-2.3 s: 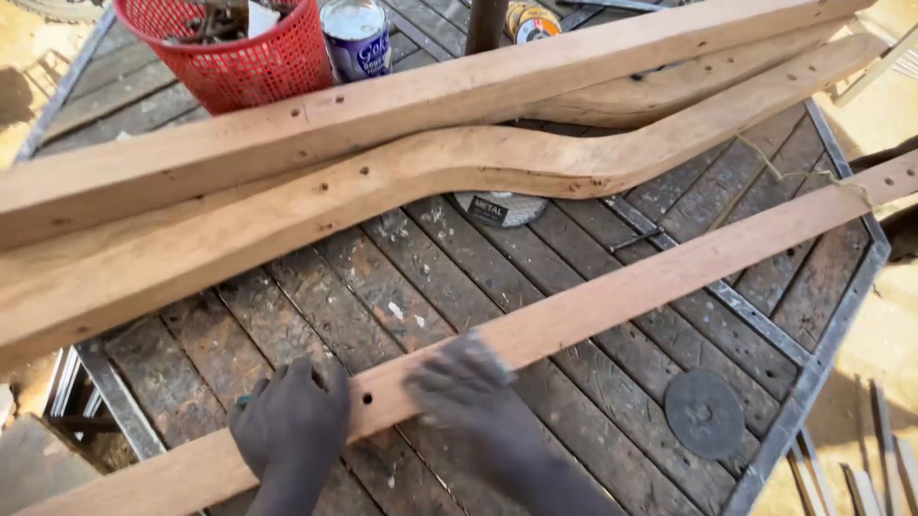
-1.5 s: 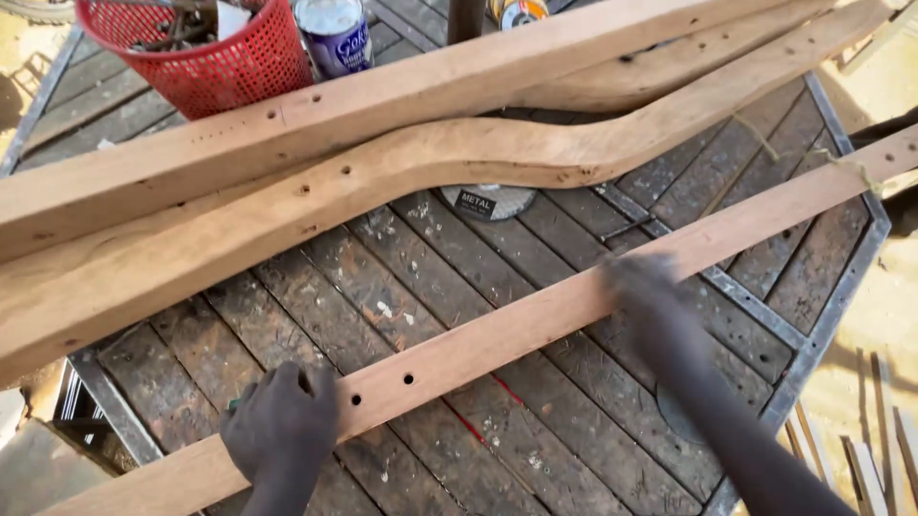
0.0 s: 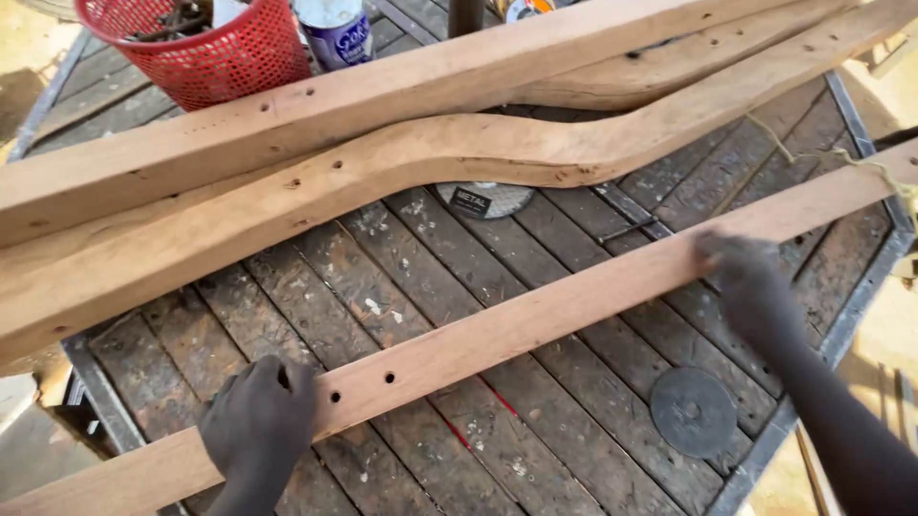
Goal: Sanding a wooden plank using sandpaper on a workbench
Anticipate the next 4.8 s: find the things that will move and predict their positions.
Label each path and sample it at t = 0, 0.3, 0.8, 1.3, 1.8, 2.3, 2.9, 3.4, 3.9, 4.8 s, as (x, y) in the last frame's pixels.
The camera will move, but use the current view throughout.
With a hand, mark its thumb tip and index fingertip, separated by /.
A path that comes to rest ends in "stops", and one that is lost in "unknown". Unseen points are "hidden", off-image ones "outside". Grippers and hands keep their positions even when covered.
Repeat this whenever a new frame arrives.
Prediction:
straight wooden plank with drilled holes: (416, 367) (434, 363) (419, 374) (411, 392) (389, 392) (388, 387) (433, 367) (422, 375) (437, 362) (569, 305)
folded piece of sandpaper: (739, 251) (567, 313) (587, 308) (627, 348) (599, 319) (474, 357) (394, 383) (675, 273) (675, 263) (715, 234)
left hand: (291, 367)/(289, 388) (297, 361)/(293, 385) (495, 345)/(466, 319) (336, 473)/(298, 410) (322, 458)/(298, 381) (320, 449)/(298, 376) (322, 451)/(296, 396) (324, 449)/(302, 394) (314, 437)/(299, 371) (564, 346)/(566, 265)
right hand: (728, 262)/(698, 259) (535, 350)/(513, 319) (541, 341)/(534, 310) (587, 360)/(593, 320) (591, 345)/(560, 316) (461, 405)/(419, 386) (331, 446)/(314, 413) (643, 302)/(633, 269) (634, 287)/(630, 254) (675, 270)/(663, 235)

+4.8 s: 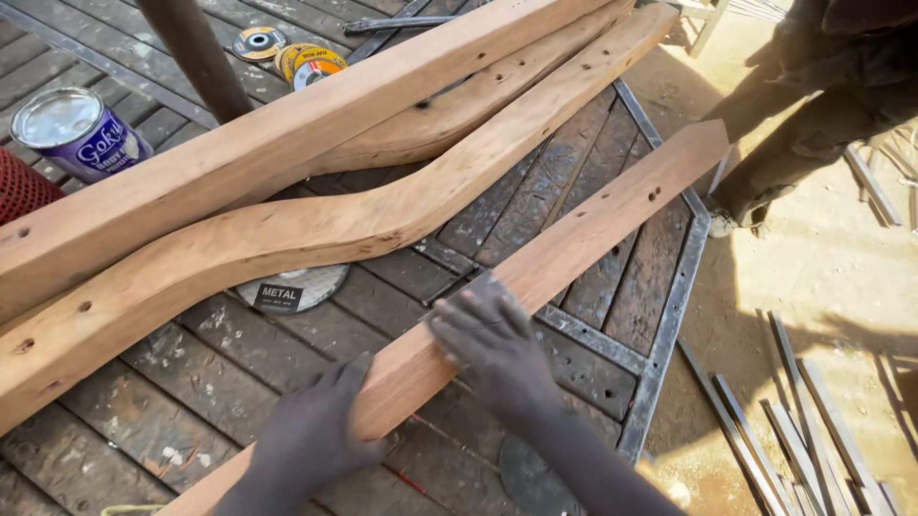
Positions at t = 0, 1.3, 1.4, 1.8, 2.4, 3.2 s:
straight wooden plank with drilled holes: (380, 398) (435, 331) (433, 340) (413, 355) (383, 368) outside
folded piece of sandpaper: (488, 298) (600, 220) (610, 205) (528, 237) (595, 198) (383, 323)
left hand: (380, 447)/(371, 354) (339, 376)/(338, 361) (346, 388)/(337, 369) (329, 398)/(316, 369) (390, 411)/(343, 375) outside
right hand: (458, 346)/(440, 311) (575, 269)/(562, 236) (599, 223)/(587, 201) (504, 270)/(498, 233) (571, 223)/(559, 199) (381, 416)/(344, 348)

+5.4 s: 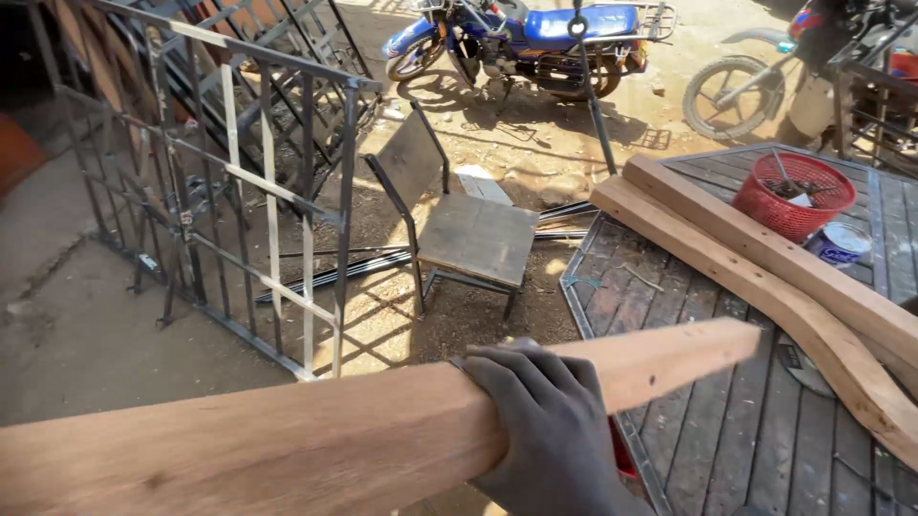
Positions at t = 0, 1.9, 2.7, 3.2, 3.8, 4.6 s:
right hand: (472, 443)/(465, 364) (697, 121)/(682, 88) unknown

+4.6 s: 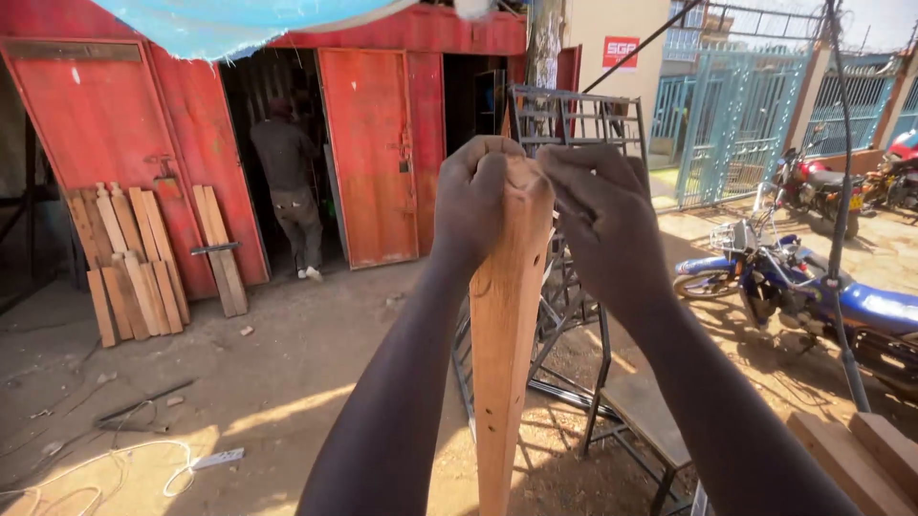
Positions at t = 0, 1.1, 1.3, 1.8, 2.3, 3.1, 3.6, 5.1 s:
straight wooden plank with drilled holes: (505, 337) (534, 309) (532, 312) (522, 306) (518, 300) (494, 307) (487, 319) (526, 306)
folded piece of sandpaper: (581, 186) (622, 190) (603, 201) (592, 206) (593, 185) (599, 200) (554, 184) (594, 127)
left hand: (497, 162)/(523, 153) (535, 148)/(564, 139) (534, 146)/(564, 140) (512, 160)/(540, 156) (500, 149)/(529, 140) (469, 164)/(501, 152) (467, 158)/(491, 146) (522, 150)/(547, 141)
right hand: (559, 186)/(537, 153) (587, 185)/(576, 158) (561, 204)/(557, 171) (548, 210)/(544, 175) (546, 193)/(534, 167) (582, 174)/(575, 180) (529, 165)/(541, 170) (579, 132)/(589, 128)

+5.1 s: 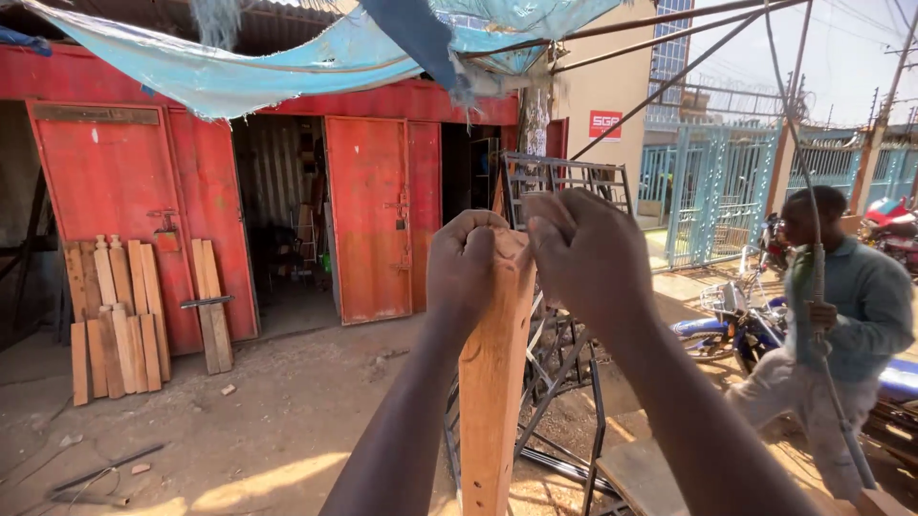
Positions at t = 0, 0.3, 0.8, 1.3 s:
folded piece of sandpaper: (549, 218) (539, 236) (539, 255) (561, 261)
right hand: (535, 223)/(546, 218) (542, 237)/(539, 239) (533, 270)/(524, 244) (563, 285)/(537, 238)

